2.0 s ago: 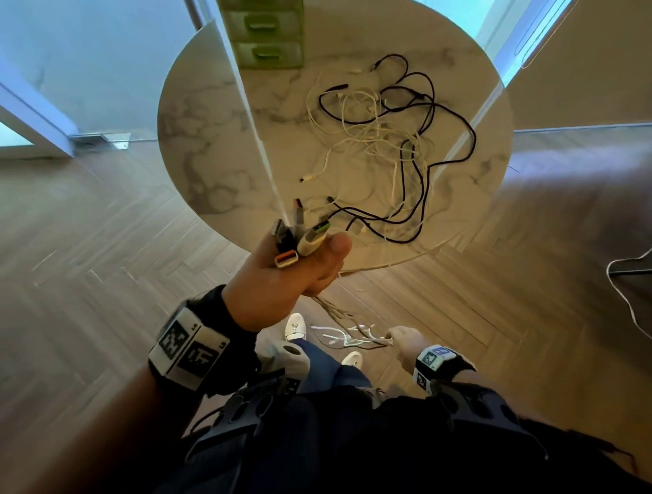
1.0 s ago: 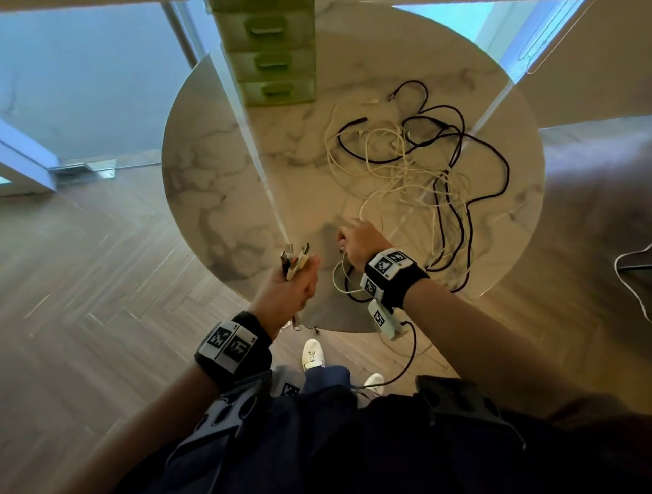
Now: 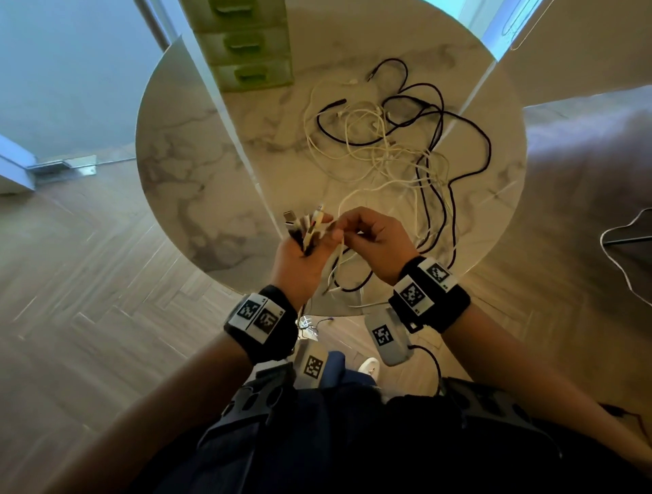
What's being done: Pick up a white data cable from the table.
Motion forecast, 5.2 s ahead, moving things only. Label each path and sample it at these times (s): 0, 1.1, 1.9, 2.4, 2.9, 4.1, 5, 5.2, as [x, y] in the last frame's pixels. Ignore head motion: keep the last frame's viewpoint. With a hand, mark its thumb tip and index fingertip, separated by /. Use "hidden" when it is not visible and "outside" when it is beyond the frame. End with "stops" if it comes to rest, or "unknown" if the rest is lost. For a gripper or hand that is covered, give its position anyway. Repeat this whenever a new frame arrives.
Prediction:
bundle of data cables: [304, 230] [341, 222] [363, 224] [370, 213] [360, 197] [381, 191] [374, 201] [365, 190]
white data cable: [339, 250] [372, 236] [378, 251] [381, 230] [374, 242] [386, 246] [381, 225] [375, 244]
left hand: [333, 229]/[337, 225] [377, 221]/[370, 240] [399, 219]/[380, 250] [409, 217]/[400, 226] [390, 197]/[404, 196] [401, 192]/[419, 199] [400, 207]/[406, 197] [388, 193]/[399, 189]
right hand: [339, 234]/[334, 229] [368, 211]/[361, 207] [406, 237]/[398, 227] [404, 261]/[387, 254] [429, 250]/[432, 229] [422, 251]/[418, 243] [409, 229]/[403, 238] [414, 266]/[401, 257]

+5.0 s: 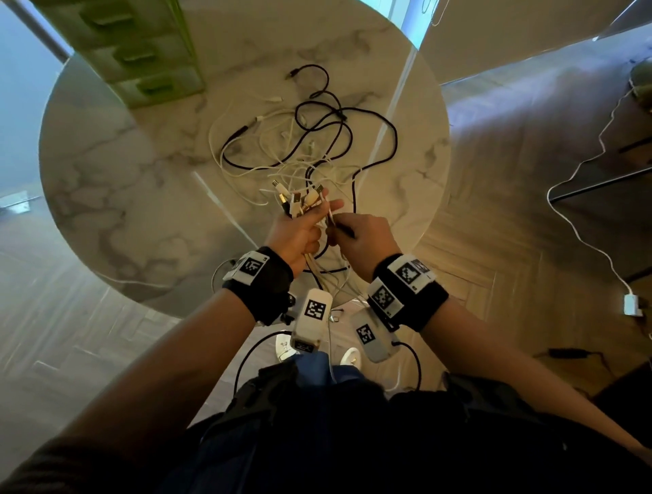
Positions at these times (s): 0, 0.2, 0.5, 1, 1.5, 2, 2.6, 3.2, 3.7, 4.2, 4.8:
bundle of data cables: [296, 203] [286, 193] [278, 185] [312, 210] [298, 182] [311, 241] [330, 272] [306, 281] [293, 274] [320, 295] [285, 301]
white data cable: [331, 219] [327, 238] [349, 271] [340, 224] [360, 297] [429, 273] [387, 262] [359, 196] [376, 236] [366, 280] [375, 323]
left hand: [323, 205]/[328, 194] [310, 193]/[320, 187] [303, 183]/[314, 180] [330, 212]/[341, 207] [320, 193]/[330, 188] [335, 243]/[332, 259] [354, 287]/[346, 292] [328, 294]/[330, 301] [318, 294]/[341, 273] [339, 314]/[343, 314] [302, 286]/[318, 305]
right hand: [333, 227]/[331, 236] [341, 263]/[329, 255] [371, 308]/[363, 303] [336, 232]/[327, 238] [373, 312]/[367, 306] [423, 299]/[411, 285] [379, 272]/[372, 266] [347, 195]/[339, 185] [377, 260]/[356, 239] [343, 310]/[330, 300] [367, 345]/[354, 341]

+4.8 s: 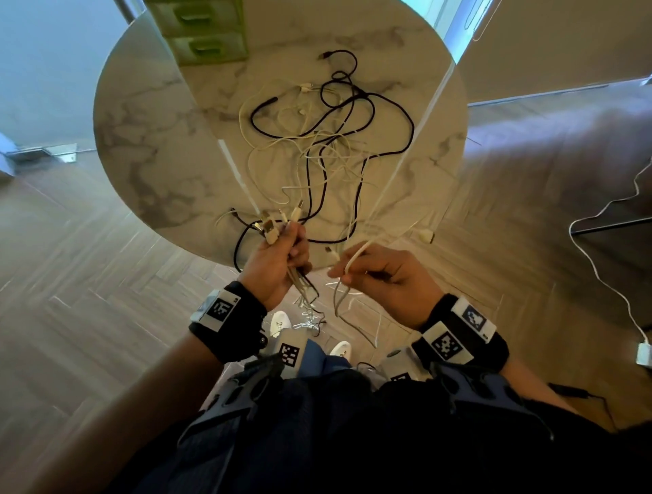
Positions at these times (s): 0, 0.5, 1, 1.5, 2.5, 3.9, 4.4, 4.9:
bundle of data cables: [278, 229] [315, 251] [302, 259] [309, 239] [251, 256] [263, 270] [272, 258] [286, 223]
white data cable: [354, 257] [343, 269] [329, 250] [328, 236] hidden hidden hidden hidden
thin white data cable: [301, 145] [301, 145] [301, 145] [301, 145] [301, 145] [301, 145] [302, 117] [316, 143]
black cable: [346, 122] [346, 122] [346, 122] [346, 122] [346, 122] [343, 135] [335, 108] [352, 124]
left hand: [296, 221]/[306, 237] [349, 252]/[349, 261] [332, 255]/[317, 272] [336, 241]/[327, 259] [273, 260]/[256, 276] [276, 277]/[274, 292] [290, 266]/[286, 274] [306, 234]/[296, 241]
right hand: [344, 276]/[333, 270] [327, 299]/[325, 301] [339, 238]/[329, 222] [314, 247]/[312, 192] [360, 214]/[359, 220] [336, 202]/[340, 203] [311, 122]/[320, 119] [291, 190]/[279, 193]

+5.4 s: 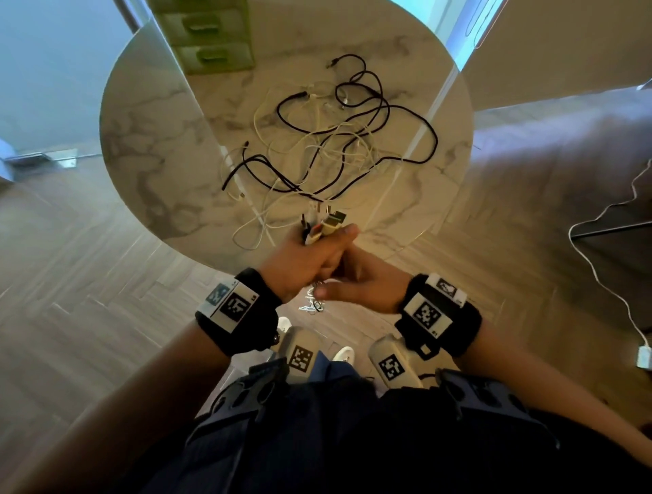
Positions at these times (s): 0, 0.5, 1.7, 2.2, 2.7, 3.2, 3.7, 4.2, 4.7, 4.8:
bundle of data cables: [322, 227] [350, 228] [348, 277] [336, 256] [361, 280] [352, 265] [325, 257] [263, 189] [245, 167] [247, 165]
thin white data cable: [326, 153] [326, 153] [326, 153] [326, 153] [326, 153] [326, 153] [326, 153] [326, 153] [337, 165] [341, 158]
left hand: [354, 232]/[337, 250] [400, 248]/[359, 272] [386, 279]/[367, 290] [370, 248]/[381, 276] [386, 291]/[386, 286] [401, 273]/[393, 291] [375, 256]/[337, 278] [302, 206]/[277, 212] [280, 184]/[256, 188] [280, 178]/[261, 186]
right hand: [310, 286]/[303, 249] [339, 334]/[338, 321] [325, 319]/[314, 306] [353, 297]/[344, 294] [368, 260]/[337, 252] [351, 327]/[333, 276] [340, 320]/[344, 324] [391, 139]/[384, 154] [334, 170]/[332, 168] [339, 162]/[338, 159]

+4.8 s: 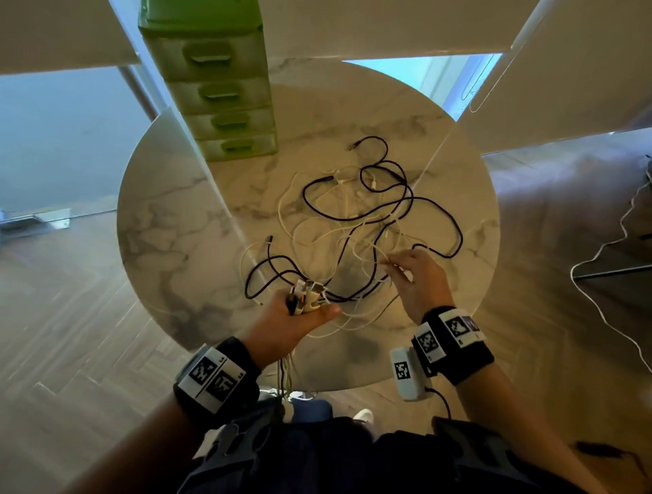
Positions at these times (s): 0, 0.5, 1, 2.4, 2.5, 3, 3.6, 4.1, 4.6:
bundle of data cables: [306, 297] [334, 299] [336, 314] [367, 307] [355, 300] [355, 285] [351, 284] [390, 349] [375, 308]
thin white data cable: [385, 260] [396, 274] [372, 258] [374, 281] [376, 267] [394, 290] [376, 329] [379, 296] [404, 289]
left hand: [339, 306]/[327, 327] [363, 295]/[350, 320] [371, 307]/[354, 333] [406, 309]/[378, 330] [388, 301]/[387, 322] [382, 271]/[389, 277] [378, 277]/[382, 290] [414, 368]/[414, 363] [400, 303]/[399, 316]
right hand: [384, 264]/[381, 259] [397, 269]/[385, 278] [375, 251]/[379, 260] [381, 275]/[371, 268] [384, 265]/[374, 255] [384, 296]/[382, 272] [397, 323]/[391, 307] [388, 291]/[379, 279] [406, 294]/[405, 276]

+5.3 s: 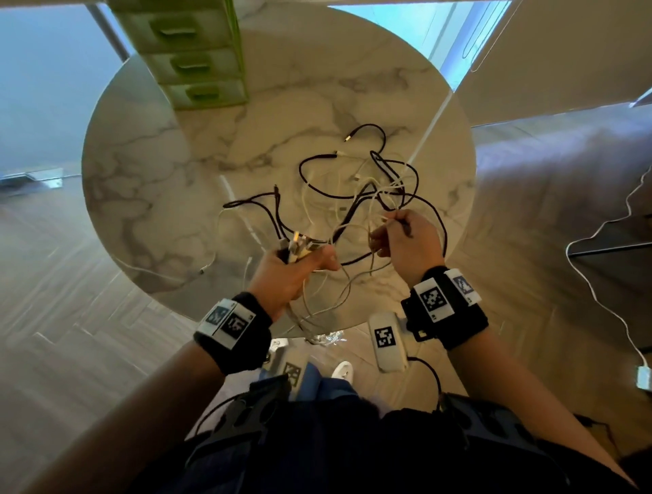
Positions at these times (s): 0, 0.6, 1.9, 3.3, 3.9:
bundle of data cables: [298, 249] [328, 227] [290, 260] [300, 284] [301, 284]
thin white data cable: [375, 224] [356, 208] [326, 248] [298, 216] [294, 210]
left hand: [327, 241]/[330, 255] [350, 236]/[351, 209] [296, 262]/[303, 248] [305, 292]/[306, 259] [301, 290]/[308, 257]
right hand: [391, 222]/[382, 219] [363, 214]/[354, 214] [340, 255]/[342, 261] [300, 248]/[288, 243] [307, 254]/[300, 244]

